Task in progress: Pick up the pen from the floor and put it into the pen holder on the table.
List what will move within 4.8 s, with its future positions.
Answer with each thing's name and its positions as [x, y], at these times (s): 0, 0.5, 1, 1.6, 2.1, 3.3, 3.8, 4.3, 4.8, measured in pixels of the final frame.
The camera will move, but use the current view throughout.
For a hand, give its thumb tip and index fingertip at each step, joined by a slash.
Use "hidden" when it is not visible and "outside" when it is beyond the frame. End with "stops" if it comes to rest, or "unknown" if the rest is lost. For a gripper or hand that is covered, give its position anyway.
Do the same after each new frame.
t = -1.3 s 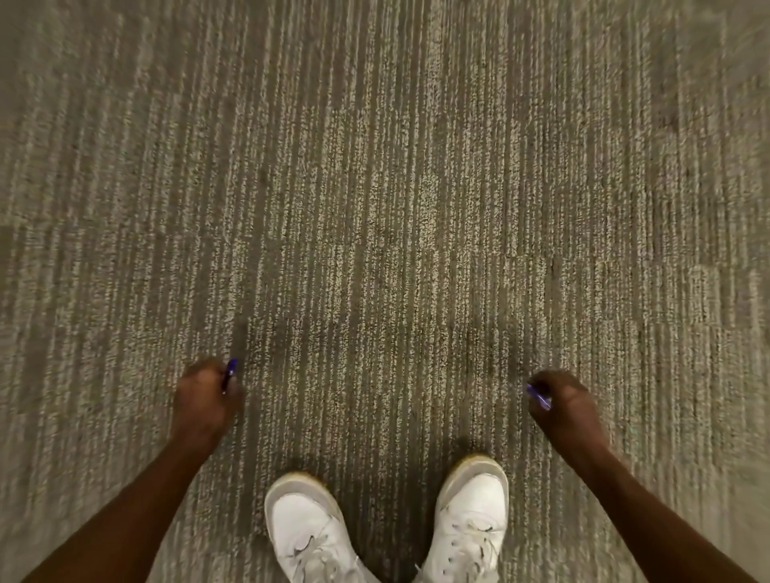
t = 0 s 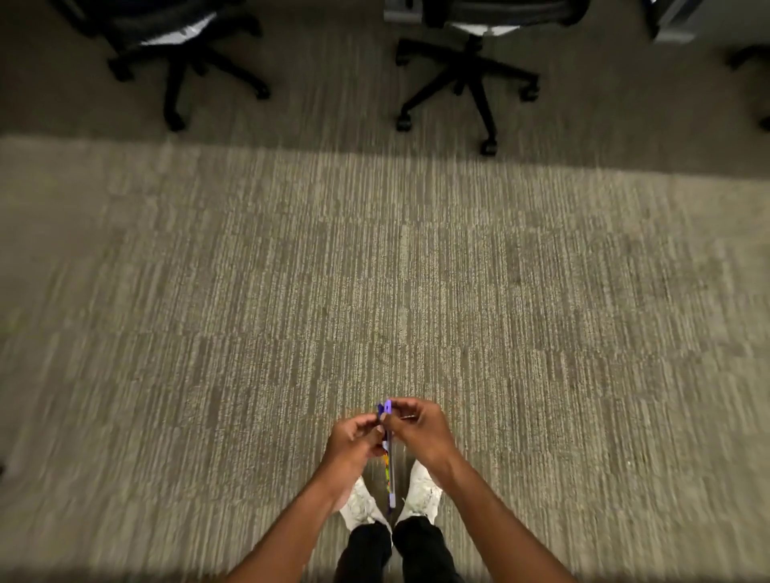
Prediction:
dark blue pen with colorful label: [384, 451] [360, 446] [442, 410] outside outside hidden hidden hidden hidden
pen with purple cap: [390, 453] [368, 447] [460, 409] outside outside hidden hidden hidden hidden
left hand: [386, 432]/[391, 425] [377, 432]/[378, 406] [474, 400]/[475, 368] outside outside unknown
right hand: [385, 419]/[383, 408] [357, 409]/[357, 396] [472, 385]/[466, 365] outside outside unknown

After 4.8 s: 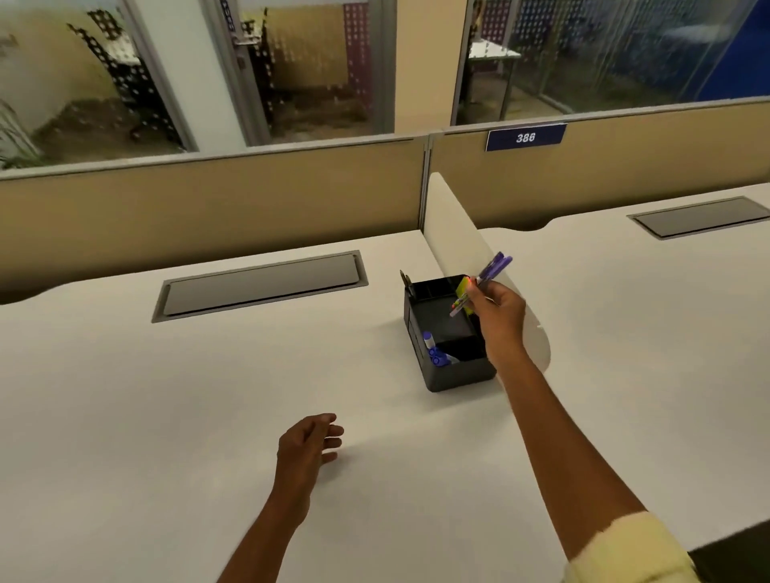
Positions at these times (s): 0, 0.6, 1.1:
dark blue pen with colorful label: [478, 281] [450, 262] [422, 278]
pen with purple cap: [482, 285] [455, 264] [448, 283]
left hand: [326, 423]/[337, 420] [313, 421]/[324, 418] [309, 432]/[320, 428]
right hand: [471, 281]/[470, 284] [444, 266]/[445, 269] [443, 284]/[451, 276]

